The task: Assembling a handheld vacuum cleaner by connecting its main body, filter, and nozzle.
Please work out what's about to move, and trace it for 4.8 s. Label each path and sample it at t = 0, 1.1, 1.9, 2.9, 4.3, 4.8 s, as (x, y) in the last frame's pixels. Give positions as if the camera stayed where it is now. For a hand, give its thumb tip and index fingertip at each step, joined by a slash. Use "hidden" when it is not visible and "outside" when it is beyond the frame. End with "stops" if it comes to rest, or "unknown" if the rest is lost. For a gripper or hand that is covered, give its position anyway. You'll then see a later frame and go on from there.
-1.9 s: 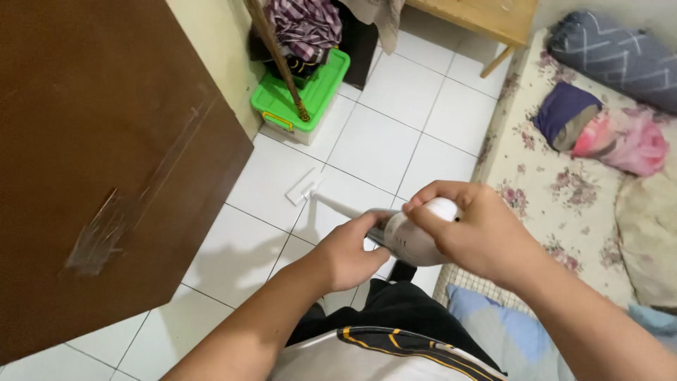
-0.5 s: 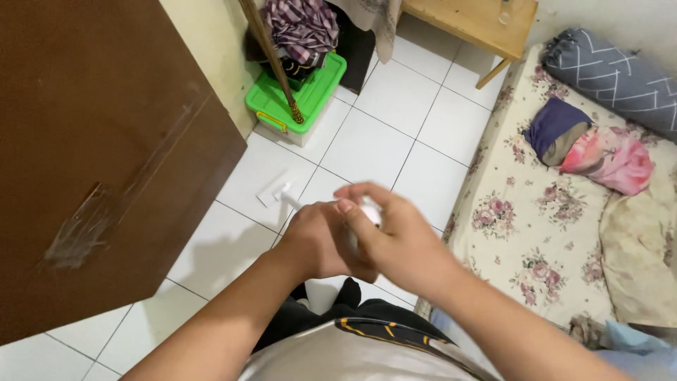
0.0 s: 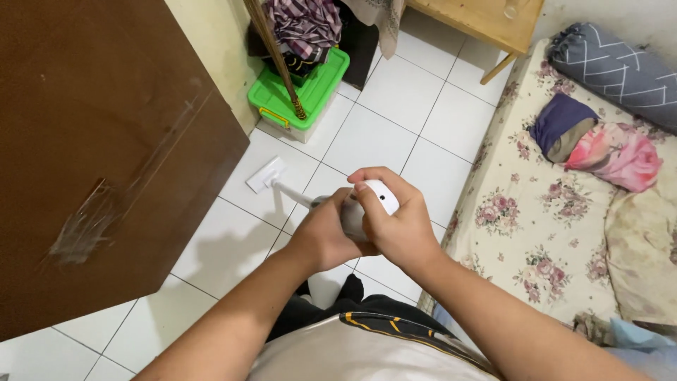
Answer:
white and grey stick vacuum cleaner: (354, 215) (355, 216) (343, 227) (351, 233) (343, 231) (356, 224)
left hand: (382, 254)/(362, 205) (379, 264)/(338, 199) (341, 239)/(334, 241) (350, 241)/(326, 235) (356, 250)/(342, 218) (358, 248)/(350, 219)
right hand: (359, 188)/(350, 185) (361, 187)/(354, 187) (329, 222)/(325, 222) (339, 233)/(333, 230) (338, 219)/(337, 217) (351, 210)/(349, 207)

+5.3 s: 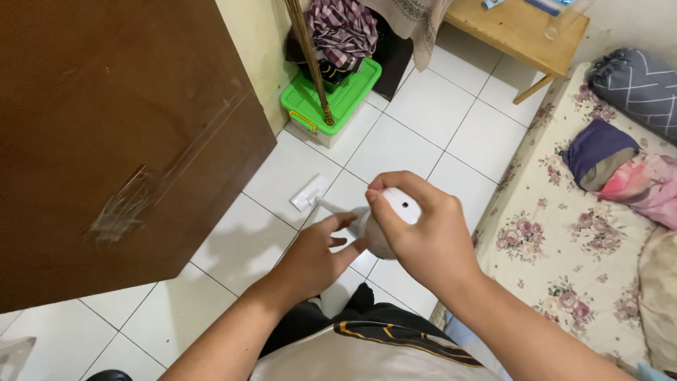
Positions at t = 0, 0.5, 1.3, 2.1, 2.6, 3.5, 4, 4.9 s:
white and grey stick vacuum cleaner: (376, 228) (366, 217) (367, 219) (359, 152) (352, 133) (386, 200) (403, 229) (391, 249)
left hand: (368, 244)/(359, 217) (374, 243)/(362, 204) (371, 240)/(364, 202) (366, 177)/(367, 170) (352, 171)/(362, 148) (380, 246)/(397, 197) (402, 272)/(407, 224) (385, 312)/(396, 235)
right hand: (371, 197)/(374, 194) (365, 193)/(366, 192) (367, 207)/(366, 201) (356, 152)/(355, 146) (347, 129)/(346, 121) (395, 164)/(396, 168) (428, 200)/(420, 204) (414, 224)/(403, 224)

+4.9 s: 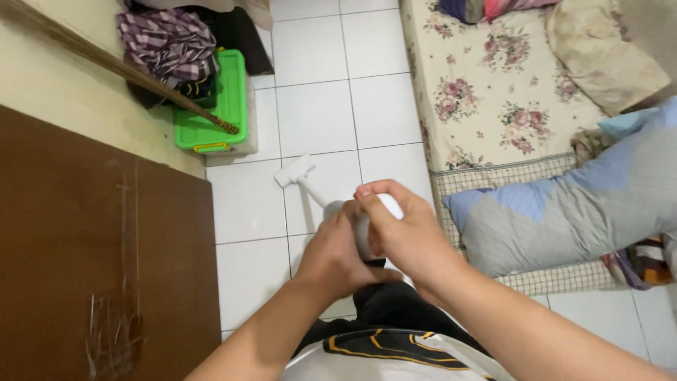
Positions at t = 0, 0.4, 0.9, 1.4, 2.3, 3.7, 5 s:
white and grey stick vacuum cleaner: (363, 225) (316, 254) (291, 266) (280, 279) (277, 299) (283, 276) (285, 290)
left hand: (396, 278)/(363, 206) (329, 305)/(324, 254) (297, 317)/(294, 253) (279, 327)/(288, 266) (268, 346)/(280, 292) (277, 319)/(283, 276) (275, 345)/(285, 291)
right hand: (360, 194)/(356, 199) (267, 298)/(289, 215) (263, 290)/(271, 235) (256, 304)/(266, 263) (234, 310)/(262, 276) (242, 281)/(271, 256) (258, 297)/(267, 273)

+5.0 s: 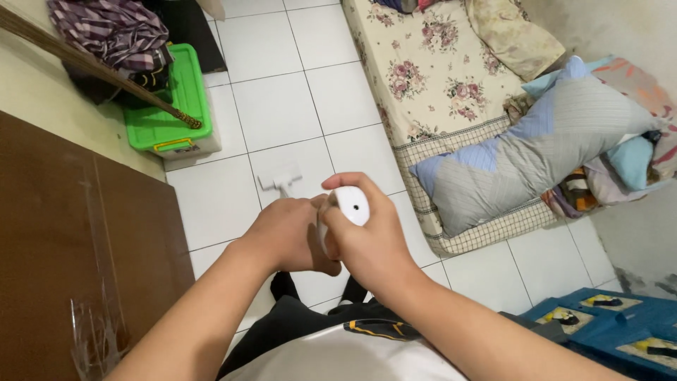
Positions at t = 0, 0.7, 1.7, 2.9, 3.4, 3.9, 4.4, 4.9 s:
white and grey stick vacuum cleaner: (336, 212) (351, 216) (354, 213) (358, 233) (348, 226) stops
left hand: (332, 271)/(326, 226) (361, 276)/(353, 234) (363, 274)/(356, 230) (362, 294)/(360, 243) (350, 278)/(343, 232) (349, 273)/(343, 231) (354, 275)/(343, 234) (358, 278)/(345, 234)
right hand: (323, 208)/(323, 190) (352, 187)/(340, 183) (352, 179)/(345, 183) (360, 188)/(356, 197) (351, 190)/(346, 198) stops

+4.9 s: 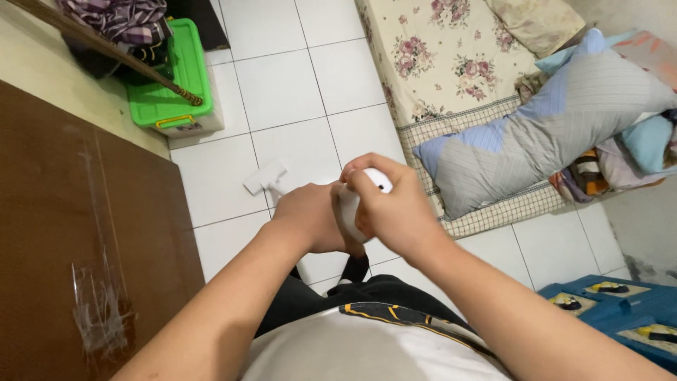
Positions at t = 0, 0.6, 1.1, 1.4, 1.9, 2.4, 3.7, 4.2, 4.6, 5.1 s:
white and grey stick vacuum cleaner: (349, 206) (353, 208) (371, 207) (354, 205) (347, 173) (337, 183) (348, 183) (355, 174) (355, 178) (354, 181)
left hand: (356, 260)/(346, 215) (369, 254)/(351, 207) (384, 247)/(357, 192) (362, 243)/(342, 182) (357, 215)/(337, 161) (361, 224)/(341, 172) (340, 232)/(339, 190) (350, 232)/(348, 175) (348, 243)/(346, 211) (349, 240)/(351, 181)
right hand: (350, 174)/(344, 182) (349, 177)/(345, 180) (364, 163)/(365, 166) (356, 177)/(355, 177) (354, 132)/(355, 139) (335, 138)/(335, 151) (336, 177)/(336, 158) (345, 162)/(346, 152) (340, 163)/(343, 152) (335, 166)/(340, 159)

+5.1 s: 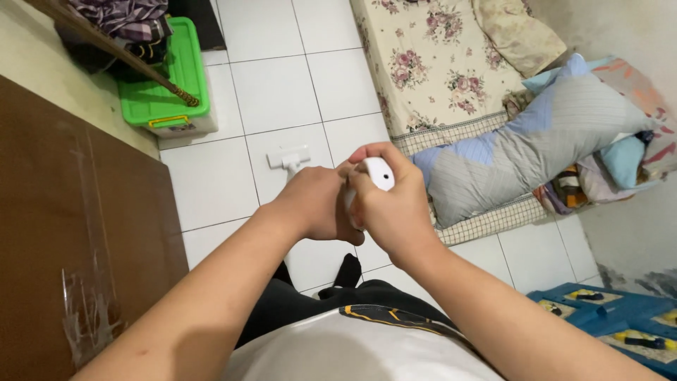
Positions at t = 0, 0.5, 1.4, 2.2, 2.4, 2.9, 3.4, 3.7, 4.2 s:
white and grey stick vacuum cleaner: (362, 185) (363, 187) (364, 187) (370, 194) (367, 195) (366, 195) (374, 197) (363, 195) (365, 194)
left hand: (356, 243)/(356, 185) (356, 242)/(354, 187) (358, 247)/(357, 199) (363, 247)/(370, 184) (362, 244)/(370, 179) (360, 245)/(369, 182) (366, 253)/(373, 194) (354, 245)/(363, 186) (358, 246)/(359, 189)
right hand: (346, 170)/(351, 164) (349, 179)/(353, 169) (351, 165)/(358, 153) (368, 172)/(370, 160) (361, 180)/(365, 172) (362, 172)/(365, 166) (374, 167)/(374, 152) (357, 179)/(360, 173) (358, 179)/(362, 173)

